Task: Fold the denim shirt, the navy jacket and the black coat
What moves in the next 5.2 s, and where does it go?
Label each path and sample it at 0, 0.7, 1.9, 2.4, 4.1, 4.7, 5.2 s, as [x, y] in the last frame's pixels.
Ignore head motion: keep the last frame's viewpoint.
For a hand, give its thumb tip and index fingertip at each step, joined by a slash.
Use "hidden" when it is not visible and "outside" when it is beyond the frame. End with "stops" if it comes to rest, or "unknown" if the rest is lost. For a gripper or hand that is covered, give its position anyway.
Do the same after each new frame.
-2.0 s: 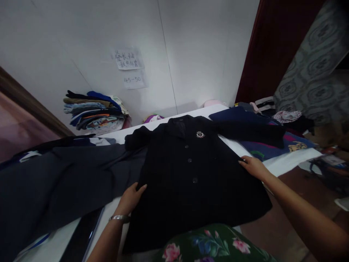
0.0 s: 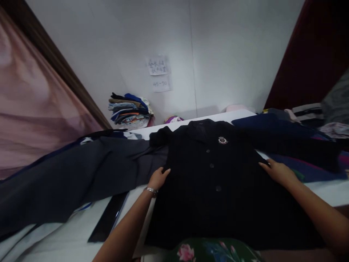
black buttoned coat: [215, 177] [213, 175] [212, 171] [210, 170] [212, 175] [212, 173] [217, 172]
left hand: [170, 169]/[166, 174] [170, 152]/[169, 156] [164, 126]/[162, 129] [166, 125]/[165, 127] [190, 145]/[185, 140] unknown
right hand: [260, 163]/[264, 164] [245, 159]/[249, 154] unknown

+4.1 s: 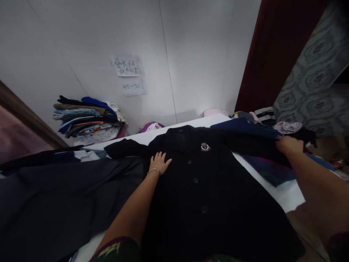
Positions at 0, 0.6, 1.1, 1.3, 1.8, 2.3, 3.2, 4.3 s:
black buttoned coat: [197, 188] [197, 187] [203, 199] [202, 204] [201, 196] [202, 201] [184, 201] [180, 190]
right hand: [277, 140]/[278, 142] [279, 124]/[282, 123] [249, 148]/[245, 144] [229, 178]/[217, 169] [261, 192]/[260, 181] [256, 215]/[241, 189] [208, 178]/[201, 169] [190, 149]/[185, 142]

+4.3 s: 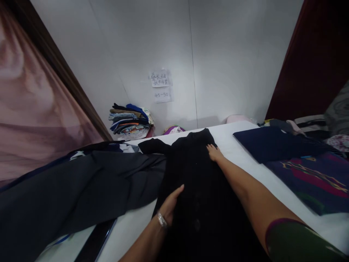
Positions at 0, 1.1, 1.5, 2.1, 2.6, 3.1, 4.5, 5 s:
black buttoned coat: [197, 191] [202, 195] [200, 193] [201, 188] [201, 186] [202, 190] [202, 189] [207, 187]
left hand: [185, 184]/[196, 192] [223, 222]/[221, 227] [234, 211]/[228, 192] [239, 221]/[228, 194] [238, 220]/[228, 194] [237, 219]/[228, 194] [240, 222]/[229, 196] [238, 222]/[230, 197]
right hand: [209, 153]/[205, 146] [229, 172]/[225, 161] [214, 167]/[213, 154] [202, 145]/[206, 137] [203, 146]/[206, 142] [206, 157]/[210, 150] [215, 142]/[221, 143] [219, 143]/[221, 141]

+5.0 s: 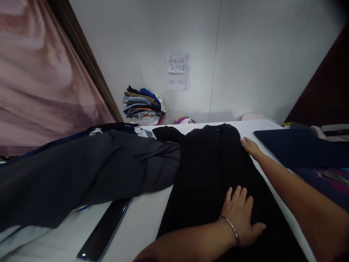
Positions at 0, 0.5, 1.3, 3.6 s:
black buttoned coat: [219, 182] [221, 186] [221, 186] [221, 195]
left hand: [266, 226]/[253, 197] [271, 230]/[255, 198] [258, 223]/[253, 195] [204, 187]/[211, 179]
right hand: [240, 139]/[241, 138] [227, 163]/[228, 154] [247, 204]/[245, 187] [245, 193]/[242, 176]

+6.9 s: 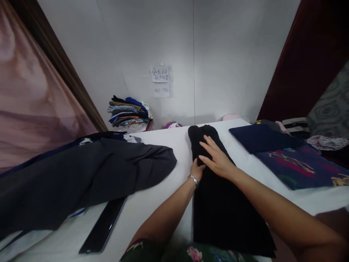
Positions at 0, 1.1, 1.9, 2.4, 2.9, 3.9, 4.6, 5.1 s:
black buttoned coat: [219, 179] [215, 171] [217, 175] [218, 179] [220, 183] [184, 198] [187, 190] [207, 187]
left hand: [207, 165]/[202, 156] [209, 140]/[204, 136] [213, 143]/[209, 140] [199, 167]/[195, 163] [200, 173]/[195, 170] [167, 194]/[172, 182] [163, 201]/[169, 183] [181, 178]/[192, 169]
right hand: [202, 157]/[200, 144] [205, 162]/[208, 155] [206, 161]/[209, 155] [206, 160]/[209, 155] [203, 190]/[204, 177] [212, 188]/[217, 176] [210, 143]/[209, 144] [273, 172]/[276, 167]

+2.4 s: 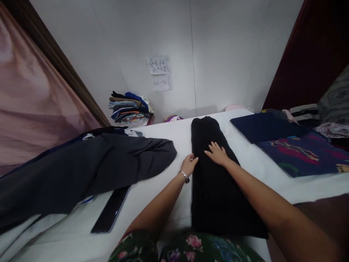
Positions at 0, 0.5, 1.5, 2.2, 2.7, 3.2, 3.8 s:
black buttoned coat: [217, 169] [218, 172] [182, 186] [186, 180] [205, 176] stops
left hand: [198, 158]/[195, 154] [198, 163]/[194, 161] [166, 183]/[171, 172] [162, 190]/[169, 173] [180, 168]/[190, 159] [196, 175]/[198, 160] [200, 186]/[202, 169]
right hand: [205, 151]/[208, 146] [201, 179]/[202, 166] [210, 177]/[216, 166] [209, 134]/[209, 135] [272, 160]/[276, 155] [267, 155]/[271, 141] [249, 148]/[248, 139]

